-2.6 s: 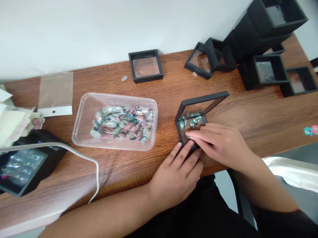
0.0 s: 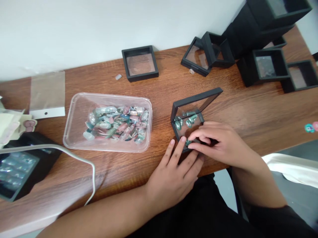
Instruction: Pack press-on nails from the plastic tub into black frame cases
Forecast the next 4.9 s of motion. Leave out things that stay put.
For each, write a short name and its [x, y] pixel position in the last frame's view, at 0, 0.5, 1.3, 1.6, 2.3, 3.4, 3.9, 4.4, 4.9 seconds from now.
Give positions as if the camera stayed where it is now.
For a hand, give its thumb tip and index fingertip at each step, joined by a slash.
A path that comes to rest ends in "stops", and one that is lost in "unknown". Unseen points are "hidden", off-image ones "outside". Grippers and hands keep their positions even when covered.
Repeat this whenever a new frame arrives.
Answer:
green press-on nail: [188, 142] [189, 138] hidden hidden [194, 135] hidden hidden [180, 135] [180, 135]
right hand: [191, 143]/[191, 143] [191, 138]/[191, 139] [194, 146]/[187, 143] [192, 143]/[187, 140] [199, 138]/[195, 135] [186, 137]/[185, 139] [186, 135]/[185, 138] [188, 138]/[183, 135] [192, 136]/[188, 132]

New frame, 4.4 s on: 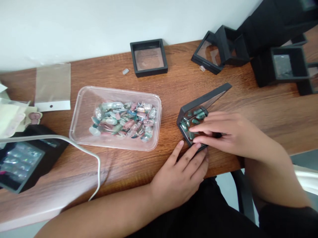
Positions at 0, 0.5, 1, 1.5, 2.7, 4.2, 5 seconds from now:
right hand: [197, 138]/[191, 134] [200, 136]/[196, 132] [196, 131]/[203, 134] [209, 116]/[203, 116] [203, 118]/[204, 123] [210, 129]/[213, 129] [208, 125]/[207, 127]

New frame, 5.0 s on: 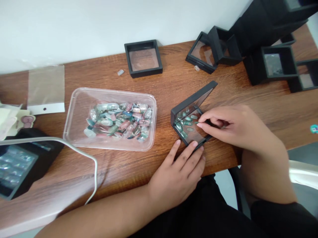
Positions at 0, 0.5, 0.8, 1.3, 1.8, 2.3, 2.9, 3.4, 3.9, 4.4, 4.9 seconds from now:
green press-on nail: hidden [198, 124] [198, 125] [196, 125] [195, 127] [195, 127] [195, 127] [195, 127] [194, 130] stops
right hand: [204, 124]/[203, 126] [204, 128]/[204, 128] [205, 133]/[203, 131] [200, 128]/[200, 127] [204, 121]/[202, 120] [192, 123]/[192, 125] [197, 119]/[203, 128] [200, 123]/[205, 134] [196, 133]/[194, 130] [199, 130]/[195, 126] [201, 124]/[194, 123]

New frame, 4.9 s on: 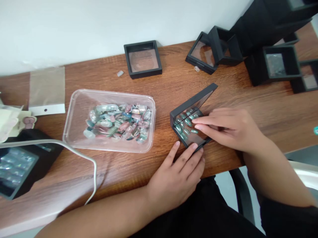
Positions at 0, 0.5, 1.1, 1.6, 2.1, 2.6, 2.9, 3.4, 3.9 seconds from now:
black hinged frame case with green nails: [191, 123] [191, 123] [191, 123] [191, 123] [191, 124] [192, 124] [191, 123] [200, 106] [193, 107]
right hand: [201, 126]/[194, 124] [203, 127]/[198, 124] [198, 131]/[196, 130] [197, 130]/[199, 132] [197, 129]/[201, 132] [196, 127]/[202, 131] [204, 133]/[209, 138] unknown

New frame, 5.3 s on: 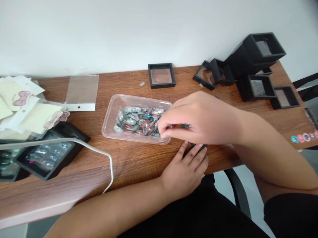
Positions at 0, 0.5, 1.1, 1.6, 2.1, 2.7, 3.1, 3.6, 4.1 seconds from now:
black hinged frame case with green nails: hidden [196, 125] [195, 125] [195, 125] [196, 124] [199, 127] [214, 104] [202, 136] [202, 136]
green press-on nail: hidden [218, 145] [208, 128] [203, 126] stops
right hand: [164, 130]/[169, 135] [228, 142]/[223, 151] [214, 130]/[209, 131] [210, 131]/[205, 130] [208, 133]/[203, 131] [226, 137]/[224, 135] [161, 126]/[169, 131] [167, 117]/[167, 124] [165, 119]/[163, 125]

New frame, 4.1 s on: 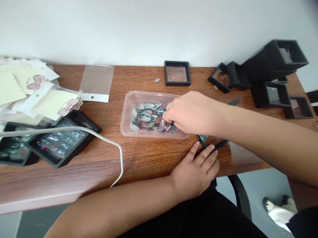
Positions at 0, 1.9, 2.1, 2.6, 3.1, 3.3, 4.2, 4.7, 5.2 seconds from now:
black hinged frame case with green nails: [213, 138] [210, 127] [210, 127] [208, 127] [209, 128] [215, 128] [211, 131] [208, 130] [207, 135]
green press-on nail: hidden [229, 140] [228, 130] [218, 127] [224, 127] [224, 127] [220, 125] [218, 124] [217, 131]
left hand: [214, 177]/[217, 161] [215, 177]/[218, 160] [215, 176]/[217, 159] [214, 176]/[217, 159] [213, 176]/[217, 159] [214, 177]/[218, 159] [212, 178]/[222, 165] [212, 168]/[212, 143] [208, 158]/[209, 147]
right hand: [178, 117]/[175, 122] [235, 143]/[235, 145] [232, 135]/[230, 134] [222, 136]/[220, 133] [242, 112]/[261, 86] [231, 107]/[227, 93] [228, 141]/[227, 140] [224, 141]/[223, 142] [221, 148]/[221, 148]

